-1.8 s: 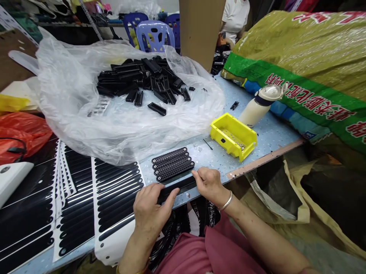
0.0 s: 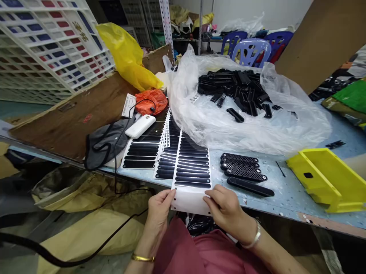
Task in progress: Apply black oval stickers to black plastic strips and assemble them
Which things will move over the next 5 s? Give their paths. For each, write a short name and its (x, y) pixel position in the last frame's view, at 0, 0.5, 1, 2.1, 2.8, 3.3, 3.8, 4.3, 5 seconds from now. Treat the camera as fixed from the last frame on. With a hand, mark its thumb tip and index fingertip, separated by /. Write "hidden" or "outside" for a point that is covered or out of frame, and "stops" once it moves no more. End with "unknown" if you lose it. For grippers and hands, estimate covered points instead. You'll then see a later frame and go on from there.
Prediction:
white sheet of black oval stickers: (193, 169) (196, 175) (192, 168) (191, 162) stops
black oval sticker: (192, 184) (192, 192) (189, 190) (240, 192) (253, 184) (263, 184) (262, 185) (246, 170) (241, 171)
left hand: (177, 191)/(177, 195) (182, 194)/(182, 193) (184, 194)/(184, 194) (216, 172)/(221, 186) (246, 175)/(238, 180) (240, 178)/(232, 174) (230, 181)/(226, 179) (227, 170)/(225, 169) (225, 173)/(227, 169)
right hand: (206, 196)/(202, 198) (189, 196)/(193, 201) (179, 194)/(185, 194) (274, 209)/(261, 204) (260, 191)/(254, 188) (287, 200)/(276, 196) (268, 192)/(263, 190) (266, 177)/(262, 174) (256, 178)/(252, 178)

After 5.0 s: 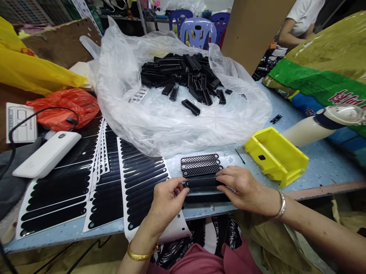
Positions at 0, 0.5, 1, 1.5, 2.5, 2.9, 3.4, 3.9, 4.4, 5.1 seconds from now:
left hand: (187, 187)/(190, 180) (189, 187)/(190, 181) (189, 187)/(189, 181) (187, 187)/(189, 181) (188, 180)/(188, 184) (195, 182)/(190, 182) (200, 183)/(188, 183) (198, 178)/(189, 186) (191, 181)/(191, 183) (191, 179)/(189, 184)

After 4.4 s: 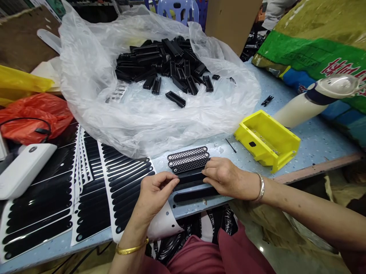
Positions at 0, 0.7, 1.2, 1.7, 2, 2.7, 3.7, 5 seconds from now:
black oval sticker: (191, 178) (192, 177) (192, 177) (196, 177) (195, 176) (195, 178) (190, 185) (196, 184)
left hand: (178, 180)/(179, 181) (178, 177)/(177, 183) (178, 178)/(176, 183) (178, 177)/(178, 181) (178, 178)/(177, 180) (178, 178)/(178, 181) (177, 181)/(179, 185) (167, 186)/(172, 186)
right hand: (204, 177)/(207, 181) (205, 179)/(202, 175) (207, 178)/(201, 174) (215, 183)/(218, 168) (209, 172)/(214, 171) (202, 180)/(208, 171) (192, 170)/(202, 179) (226, 173)/(221, 173)

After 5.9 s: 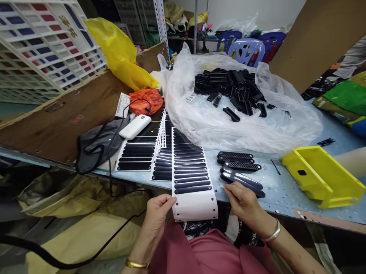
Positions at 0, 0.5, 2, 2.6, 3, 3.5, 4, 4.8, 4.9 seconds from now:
white sheet of black oval stickers: (192, 172) (192, 178) (184, 164) stops
black oval sticker: (192, 185) (191, 192) (248, 185) (255, 195) (238, 180) (241, 182) (243, 186) (269, 195) (276, 186)
left hand: (180, 197)/(177, 205) (178, 193)/(178, 193) (218, 178)/(223, 201) (239, 181)/(240, 195) (237, 172)/(233, 180) (239, 178)/(241, 187) (240, 183)/(240, 197) (233, 187)/(231, 183) (228, 178)/(224, 169)
right hand: (227, 190)/(221, 189) (188, 198)/(186, 200) (286, 184)/(277, 183) (291, 210)/(280, 205) (281, 204)/(280, 189) (253, 193)/(248, 189) (253, 194)/(249, 192) (284, 202)/(279, 202) (285, 193)/(282, 193)

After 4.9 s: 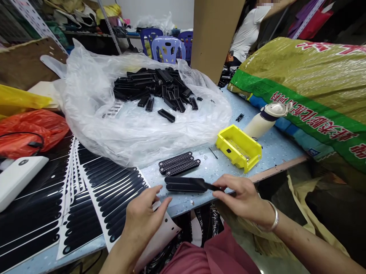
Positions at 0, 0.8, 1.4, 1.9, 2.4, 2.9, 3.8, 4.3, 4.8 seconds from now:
black oval sticker: (208, 186) (198, 159) (177, 173) (176, 177) stops
black perforated plastic strip: (183, 168) (183, 168) (178, 175) (177, 179) stops
left hand: (170, 196)/(165, 187) (169, 181)/(166, 177) (164, 181)/(168, 176) (164, 184)/(168, 178) (164, 184)/(167, 179) (165, 184)/(167, 178) (161, 177)/(167, 179) (167, 177)/(167, 180) (167, 176)/(166, 180)
right hand: (214, 191)/(213, 190) (203, 165)/(202, 162) (190, 170)/(189, 173) (188, 174)/(189, 176) (188, 177)/(193, 179) (187, 178)/(192, 180) (188, 178)/(192, 179) (187, 178)/(191, 179) (187, 177)/(184, 175)

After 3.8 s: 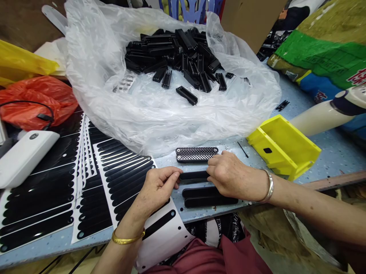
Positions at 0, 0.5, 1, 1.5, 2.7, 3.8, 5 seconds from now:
black oval sticker: (197, 176) (197, 176) (199, 175) (198, 175) (207, 174) (200, 178) (207, 180)
black perforated plastic strip: (197, 179) (197, 179) (199, 178) (198, 178) (207, 177) (200, 181) (207, 182)
left hand: (179, 173)/(185, 175) (186, 173)/(185, 176) (186, 173)/(185, 176) (186, 172)/(184, 175) (202, 167)/(190, 169) (187, 175)/(188, 175) (137, 234)/(136, 238)
right hand: (211, 177)/(216, 180) (210, 177)/(215, 179) (211, 177)/(206, 173) (213, 177)/(206, 171) (222, 169)/(222, 178) (205, 171)/(209, 174) (238, 208)/(238, 197)

